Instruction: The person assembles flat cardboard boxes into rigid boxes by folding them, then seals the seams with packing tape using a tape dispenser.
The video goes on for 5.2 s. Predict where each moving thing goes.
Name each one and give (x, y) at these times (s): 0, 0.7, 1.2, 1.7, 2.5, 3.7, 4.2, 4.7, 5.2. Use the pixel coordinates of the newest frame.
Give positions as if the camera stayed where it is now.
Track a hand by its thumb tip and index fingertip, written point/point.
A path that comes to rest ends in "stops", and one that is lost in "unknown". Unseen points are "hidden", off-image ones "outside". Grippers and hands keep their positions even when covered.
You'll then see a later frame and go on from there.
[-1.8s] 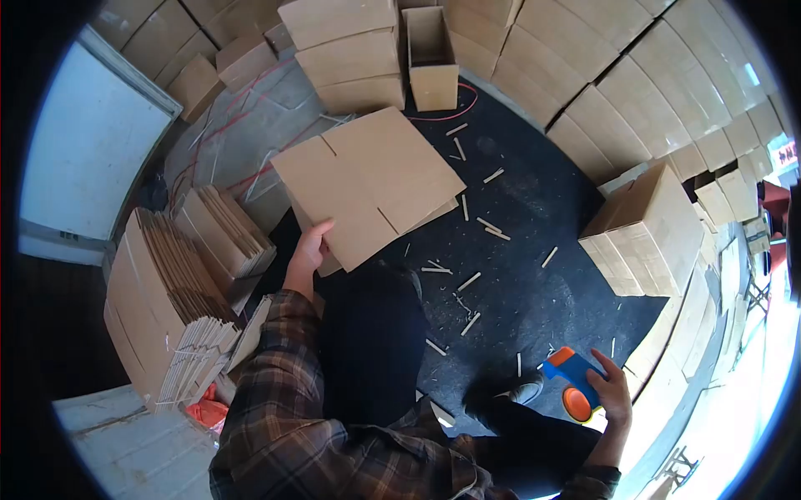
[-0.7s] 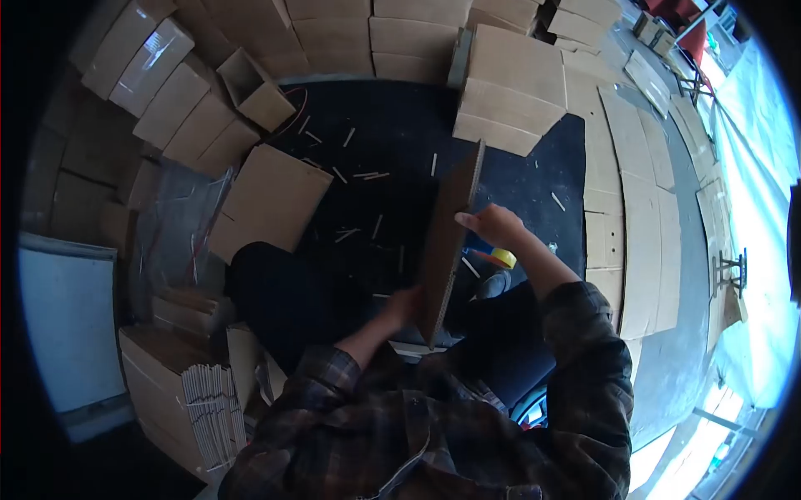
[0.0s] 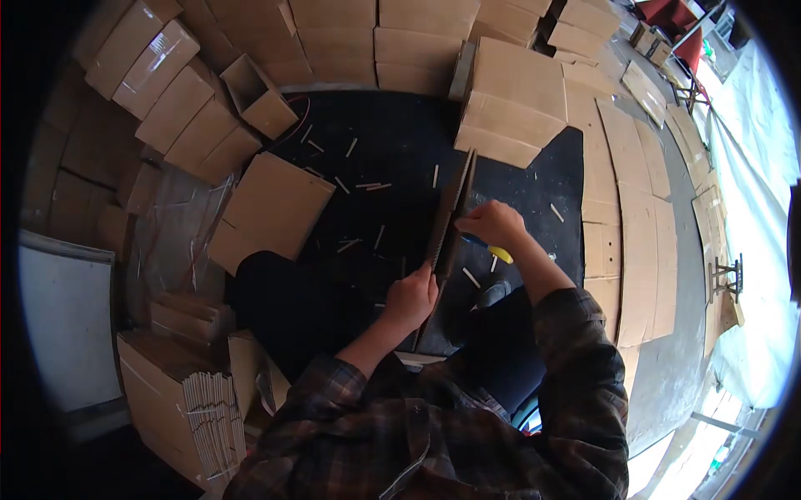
brown cardboard box: (448, 240) (422, 239) (421, 238) (420, 237) (419, 240) (424, 243) (425, 244) (422, 243) (408, 238)
blue and orange tape dispenser: (488, 241) (486, 249) (486, 251) (485, 252) (486, 254) (469, 245) (470, 245) (473, 248) (495, 245)
left hand: (434, 279)/(432, 261) (387, 229)/(381, 219) (436, 278)/(427, 279) (445, 249)/(433, 208) (470, 204)/(462, 207) (426, 246)/(412, 218) (424, 249)/(419, 221) (453, 276)/(417, 232) (428, 282)/(406, 225)
right hand: (458, 222)/(472, 225) (457, 255)/(468, 256) (460, 255)/(470, 258) (456, 256)/(468, 259) (452, 255)/(465, 260) (443, 246)/(460, 252) (445, 245)/(461, 256) (445, 243)/(460, 253) (491, 226)/(497, 232)

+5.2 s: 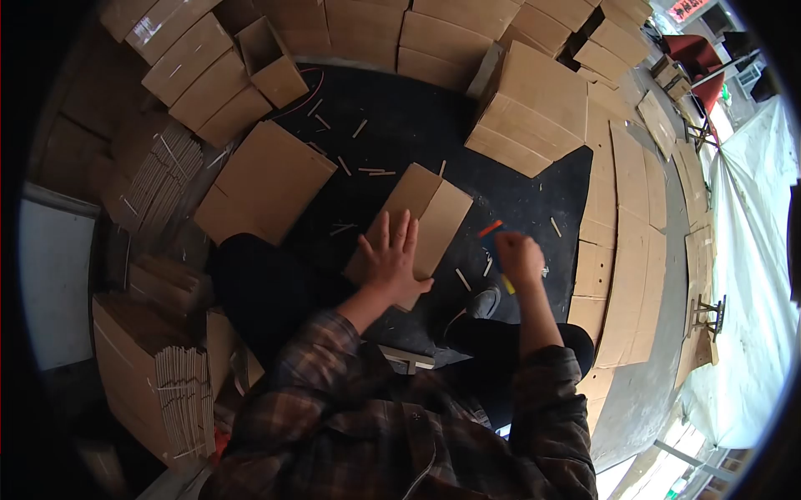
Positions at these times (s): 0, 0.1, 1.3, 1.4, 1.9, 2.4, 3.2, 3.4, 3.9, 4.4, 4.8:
brown cardboard box: (412, 232) (404, 227) hidden hidden (422, 251) (398, 236) (414, 226) (413, 226) (412, 223) (424, 221) (419, 217)
blue and orange tape dispenser: (499, 252) (518, 219) (433, 198) (432, 197) (441, 209) (423, 184) (502, 270) (482, 257) (458, 250) (517, 237) (477, 264)
right hand: (499, 233)/(503, 239) (527, 212)/(527, 202) (408, 187)/(425, 176) (410, 187)/(418, 178) (417, 206)/(429, 196) (419, 192)/(419, 165) (509, 300)/(507, 261) (487, 284)/(483, 249) (453, 255)/(448, 241) (523, 261)/(524, 227) (495, 302)/(487, 255)

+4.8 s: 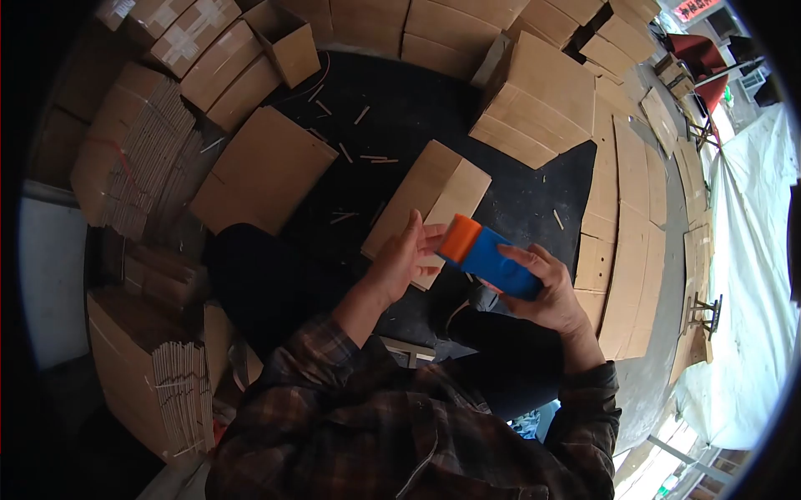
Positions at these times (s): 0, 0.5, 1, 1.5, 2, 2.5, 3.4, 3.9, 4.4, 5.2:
blue and orange tape dispenser: (491, 259) (451, 261) (444, 256) (440, 255) (442, 255) (447, 261) (472, 281) (461, 283) (464, 253) (509, 140)
left hand: (418, 210)/(441, 229) (407, 223)/(409, 225) (358, 199)/(358, 202) (366, 211)/(369, 214) (398, 253)/(387, 199) (403, 264)/(397, 198) (403, 264)/(397, 200) (404, 258)/(395, 213) (396, 243)/(375, 207) (341, 238)/(338, 246)
right hand: (507, 298)/(503, 250) (472, 298)/(460, 253) (458, 288)/(447, 246) (454, 286)/(441, 248) (447, 282)/(444, 247) (451, 265)/(465, 260) (474, 284)/(485, 280) (452, 265)/(461, 260) (459, 249)/(468, 250) (494, 153)/(509, 149)

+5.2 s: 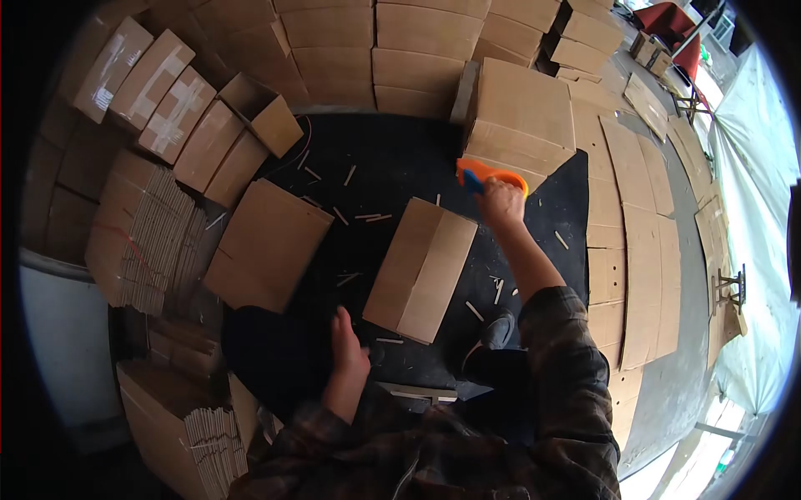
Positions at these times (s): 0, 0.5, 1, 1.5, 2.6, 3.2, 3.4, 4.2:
blue and orange tape dispenser: (488, 180) (521, 274) (541, 270) (481, 299) (438, 279) (437, 278) (439, 278) (518, 288)
left hand: (340, 307)/(342, 311) (382, 261)/(371, 249) (388, 261)/(370, 238) (434, 275)/(447, 279) (334, 256)/(337, 258) (356, 267)/(355, 267) (349, 270)/(371, 263) unknown
right hand: (475, 197)/(490, 190) (510, 284)/(526, 280) (553, 270)/(557, 273) (491, 300)/(498, 294) (434, 277)/(458, 273) (432, 273)/(458, 272) (433, 274)/(459, 271) (516, 284)/(531, 283)

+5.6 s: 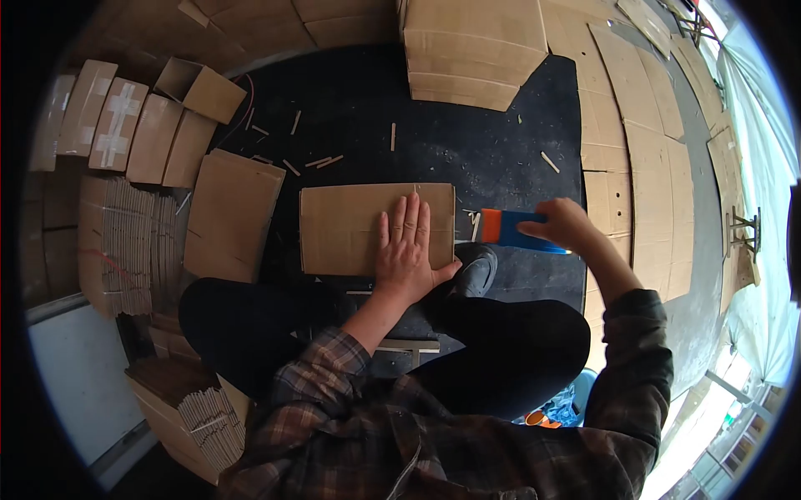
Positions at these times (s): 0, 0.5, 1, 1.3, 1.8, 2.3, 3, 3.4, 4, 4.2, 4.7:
brown cardboard box: hidden (372, 228) (360, 233) (359, 237) (363, 250) (475, 32) outside outside outside outside outside
blue and orange tape dispenser: (523, 231) (472, 246) (471, 252) (470, 261) (469, 285) (607, 199) (570, 66) (549, 150) (557, 51) stops
right hand: (522, 227)/(540, 224) (458, 226)/(461, 220) (444, 235)/(463, 221) (432, 242)/(450, 229) (434, 254)/(462, 249) (591, 165)/(612, 157) (559, 41)/(565, 35) (540, 133)/(563, 136) (550, 24)/outside (554, 23)/outside (553, 30)/outside

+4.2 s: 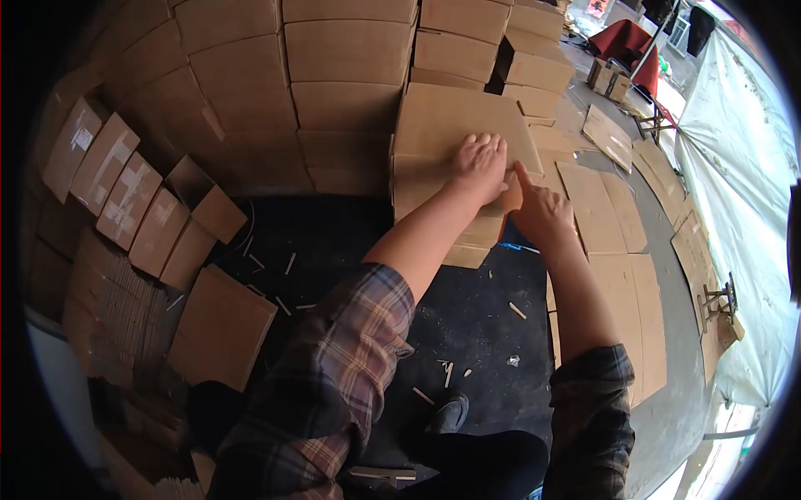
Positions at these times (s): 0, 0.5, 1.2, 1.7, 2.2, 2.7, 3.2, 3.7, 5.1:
blue and orange tape dispenser: (518, 234) (517, 237) (436, 393) (418, 393) (429, 409) (423, 406) (433, 410) (459, 403) (422, 398)
flattened brown cardboard box: (220, 327) (220, 327) (226, 338) (230, 338) (258, 310) (248, 309) (252, 303) (296, 298) (396, 357)
left hand: (500, 185)/(501, 145) (426, 234)/(438, 191) (210, 382)/(206, 384) (225, 391)/(221, 394) (231, 376)/(230, 370) (216, 386)/(220, 379) (237, 366)/(237, 366) (246, 429)/(254, 406) (395, 411)/(374, 375)
right hand: (518, 210)/(519, 164) (517, 218)/(522, 172) (444, 377)/(449, 358) (422, 379)/(427, 358) (431, 400)/(436, 375) (423, 395)/(429, 371) (431, 400)/(432, 376) (459, 389)/(459, 372) (387, 371)/(406, 370)

